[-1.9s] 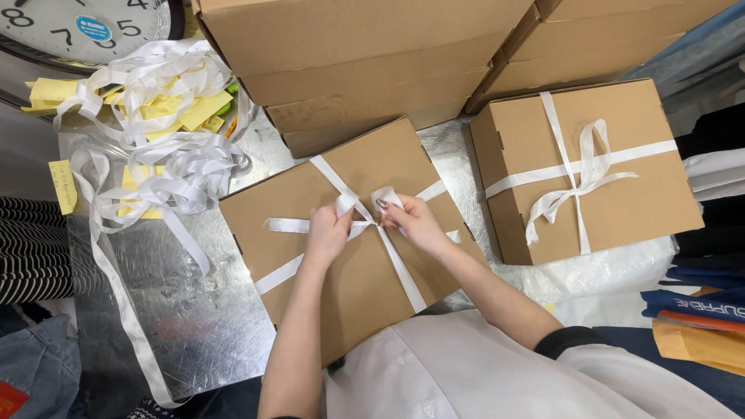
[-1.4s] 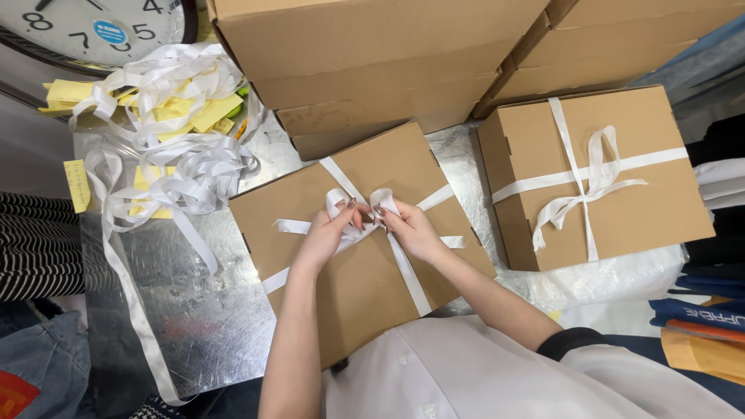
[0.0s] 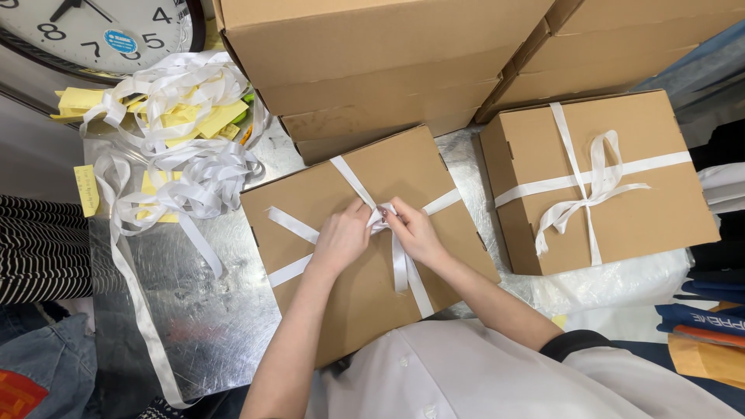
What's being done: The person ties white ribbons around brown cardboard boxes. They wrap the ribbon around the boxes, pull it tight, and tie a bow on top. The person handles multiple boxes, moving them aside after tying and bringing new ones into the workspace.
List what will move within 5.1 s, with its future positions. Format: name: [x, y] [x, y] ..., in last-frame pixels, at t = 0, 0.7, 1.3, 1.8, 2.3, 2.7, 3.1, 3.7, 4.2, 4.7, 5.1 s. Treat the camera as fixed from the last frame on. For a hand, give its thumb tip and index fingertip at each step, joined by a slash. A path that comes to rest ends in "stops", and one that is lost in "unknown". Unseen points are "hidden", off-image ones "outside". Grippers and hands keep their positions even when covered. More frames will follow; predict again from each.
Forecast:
left hand: [368, 227]/[364, 223] [369, 217]/[376, 206] [375, 224]/[380, 227] [371, 217]/[375, 222] [373, 215]/[375, 224] [375, 215]/[374, 227] [374, 216]/[374, 229] [367, 217]/[366, 236] [349, 226]/[354, 230] [331, 220]/[333, 223] [328, 218]/[329, 221]
right hand: [388, 212]/[387, 221] [381, 207]/[381, 216] [387, 210]/[378, 194] [394, 197]/[397, 200] [391, 238]/[386, 217] [388, 240]/[390, 227] [390, 236]/[392, 230] [406, 234]/[407, 234] [428, 238]/[430, 239] [447, 237]/[448, 239] [458, 238]/[459, 240]

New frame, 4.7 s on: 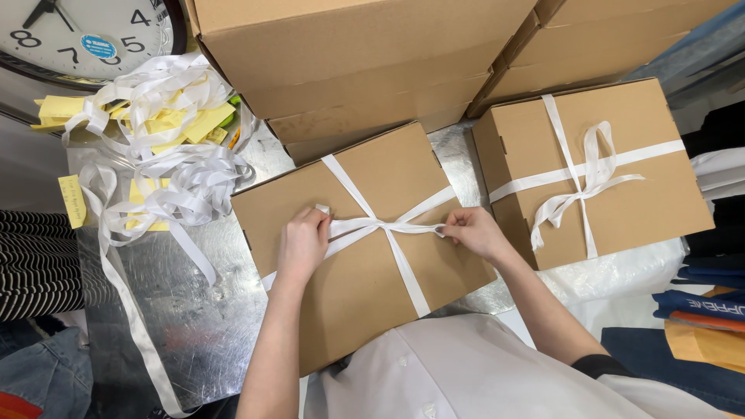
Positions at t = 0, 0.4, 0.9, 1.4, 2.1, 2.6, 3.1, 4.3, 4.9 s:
left hand: [324, 222]/[326, 225] [321, 220]/[322, 223] [322, 219]/[323, 214] [333, 207]/[320, 186] [387, 241]/[387, 214] [388, 240]/[386, 215] [387, 241]/[385, 215] [395, 247]/[385, 215] [396, 247]/[387, 214]
right hand: [442, 234]/[443, 237] [454, 235]/[455, 237] [461, 238]/[458, 237] [414, 261]/[416, 229] [409, 210]/[410, 214] [419, 197]/[420, 200] [424, 188]/[431, 167] [406, 241]/[414, 239] [410, 235]/[416, 249]

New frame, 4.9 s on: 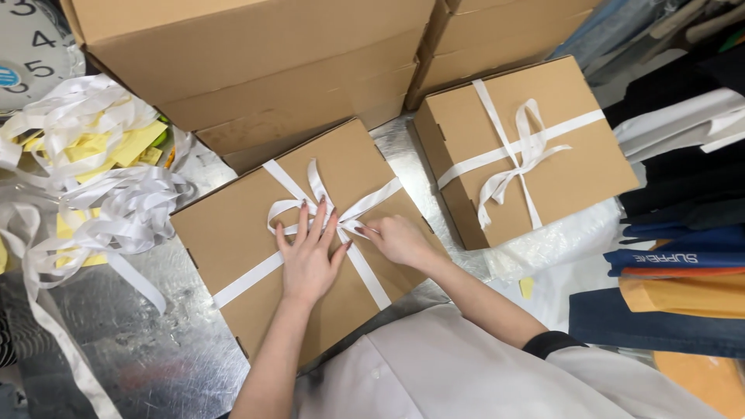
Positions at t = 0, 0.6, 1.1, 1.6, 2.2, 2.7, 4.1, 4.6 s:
brown cardboard box: [310, 242] [310, 242] [322, 246] [337, 252] [360, 289] [375, 334] [605, 137] [591, 138]
white ribbon with bow: [335, 222] [340, 225] [338, 223] [351, 231] [370, 262] [392, 306] [641, 106] [625, 107]
left hand: [349, 244]/[336, 213] [321, 263]/[303, 233] [253, 334]/[230, 333] [274, 341]/[259, 335] [299, 405]/[274, 380] outside [591, 195]/[528, 193] [580, 190]/[519, 191]
right hand: [361, 230]/[371, 244] [417, 208]/[419, 182] [409, 234]/[416, 218] [425, 236]/[431, 220] [458, 276]/[453, 248] [499, 340]/[476, 314] [707, 134]/[692, 121] [691, 135]/[702, 118]

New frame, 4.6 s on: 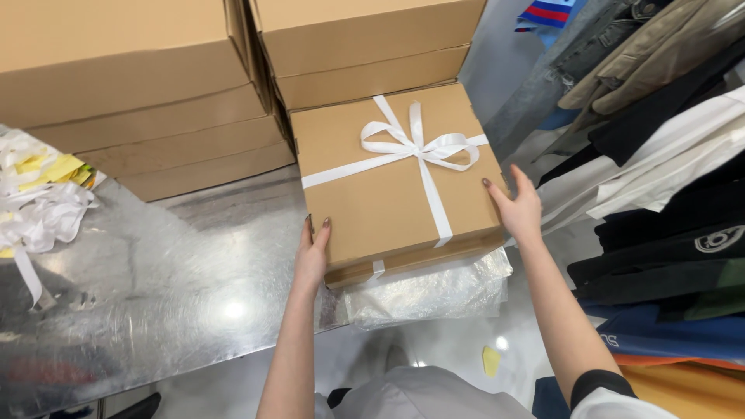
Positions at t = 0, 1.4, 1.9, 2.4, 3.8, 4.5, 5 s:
brown cardboard box: [396, 177] [338, 175] stops
white ribbon with bow: [418, 150] [315, 155] stops
long loose white ribbon: [35, 223] [35, 223] [35, 223] [42, 233] [38, 241] [86, 197] [45, 214]
left hand: [332, 216]/[309, 218] [99, 297]/[106, 293] [32, 281]/[18, 284] [35, 264]/[9, 273] [54, 254]/[40, 221] [41, 222]/[49, 218] [43, 225]/[51, 223]
right hand: [486, 180]/[512, 167] [154, 275]/[153, 250] [148, 274]/[151, 260] [99, 264]/[109, 252] [18, 254]/[21, 262] [82, 212]/[113, 190] [8, 220]/[8, 225]

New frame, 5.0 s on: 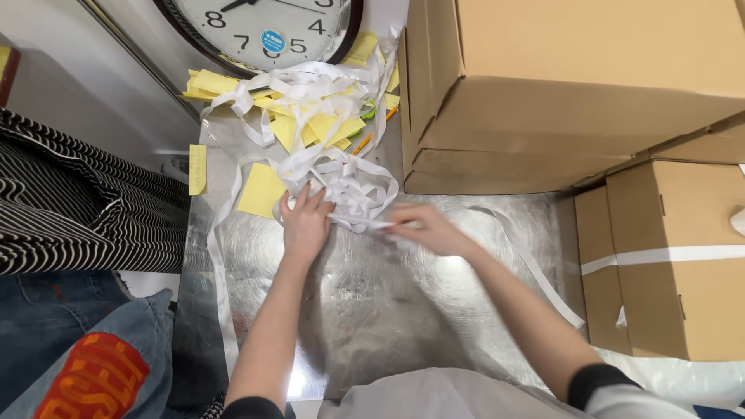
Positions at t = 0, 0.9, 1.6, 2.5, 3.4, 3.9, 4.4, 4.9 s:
long loose white ribbon: [402, 226] [445, 247] [450, 228] [454, 245] [466, 232] [484, 244] [478, 236] [482, 251]
left hand: [329, 209]/[332, 207] [333, 190]/[329, 191] [323, 183]/[322, 183] [318, 208]/[313, 185] [303, 206]/[307, 194] [285, 199]/[262, 160] [326, 213]/[331, 186] [296, 193]/[300, 180]
right hand: [384, 231]/[384, 237] [342, 220]/[352, 223] [435, 229]/[437, 202] [457, 234]/[463, 220] [498, 196]/[497, 185] [503, 239]/[509, 229] [339, 213]/[341, 209] [522, 261]/[522, 268]

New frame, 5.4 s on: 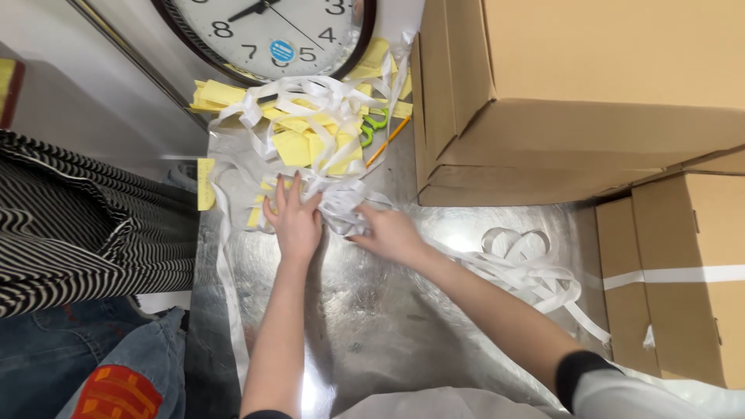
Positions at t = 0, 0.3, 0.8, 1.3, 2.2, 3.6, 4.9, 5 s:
long loose white ribbon: [518, 271] [517, 271] [498, 280] [509, 280] [487, 264] [494, 263] [501, 277] [499, 276]
left hand: [317, 213]/[322, 200] [314, 209]/[321, 198] [292, 207]/[294, 180] [439, 284]/[441, 282] [451, 274]/[459, 246] [436, 271]/[438, 245] [483, 288]/[472, 294] [470, 284]/[458, 291]
right hand: [353, 241]/[354, 213] [356, 233]/[362, 236] [514, 287]/[512, 289] [444, 285]/[444, 287] [539, 293]/[545, 266] [577, 277]/[583, 248] [575, 265]/[576, 267] [586, 257]/[585, 259]

